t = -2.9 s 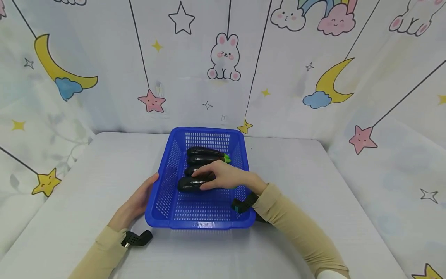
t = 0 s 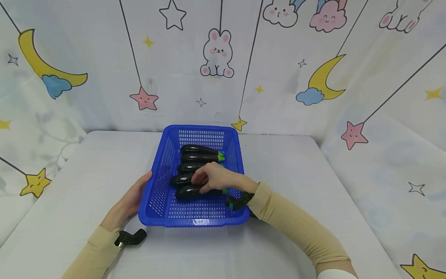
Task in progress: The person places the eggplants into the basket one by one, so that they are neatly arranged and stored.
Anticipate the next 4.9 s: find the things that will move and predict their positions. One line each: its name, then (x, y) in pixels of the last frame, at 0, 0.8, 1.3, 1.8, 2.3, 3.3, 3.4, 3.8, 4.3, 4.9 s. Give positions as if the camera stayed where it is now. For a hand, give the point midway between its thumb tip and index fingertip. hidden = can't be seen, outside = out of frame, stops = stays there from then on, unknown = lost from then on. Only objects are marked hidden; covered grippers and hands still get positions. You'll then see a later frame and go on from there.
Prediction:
right hand: (197, 189) (195, 186) (202, 177) (225, 178) (247, 183) (255, 196) (255, 198) (253, 206) stops

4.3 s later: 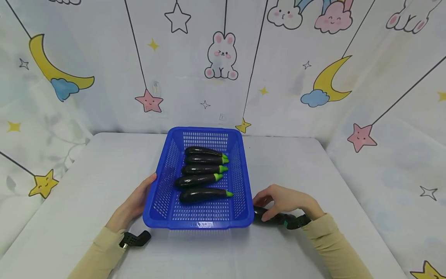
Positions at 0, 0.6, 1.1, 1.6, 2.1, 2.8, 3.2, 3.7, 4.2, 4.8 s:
dark purple eggplant with green stem: (272, 216) (272, 211) (270, 206) (270, 205) (270, 205) (270, 204) (270, 203) (271, 200) (276, 194) (278, 188)
right hand: (258, 214) (257, 210) (256, 207) (256, 207) (256, 207) (256, 207) (255, 204) (259, 199) (267, 192) (271, 186)

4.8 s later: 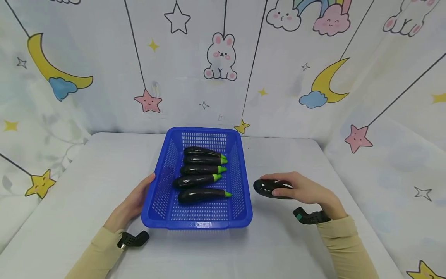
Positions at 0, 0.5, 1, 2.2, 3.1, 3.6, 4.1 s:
dark purple eggplant with green stem: (277, 188) (271, 187) (254, 187) (204, 183) (195, 204) (200, 214) (200, 214)
right hand: (269, 186) (263, 185) (245, 186) (195, 184) (181, 205) (184, 213) (186, 214)

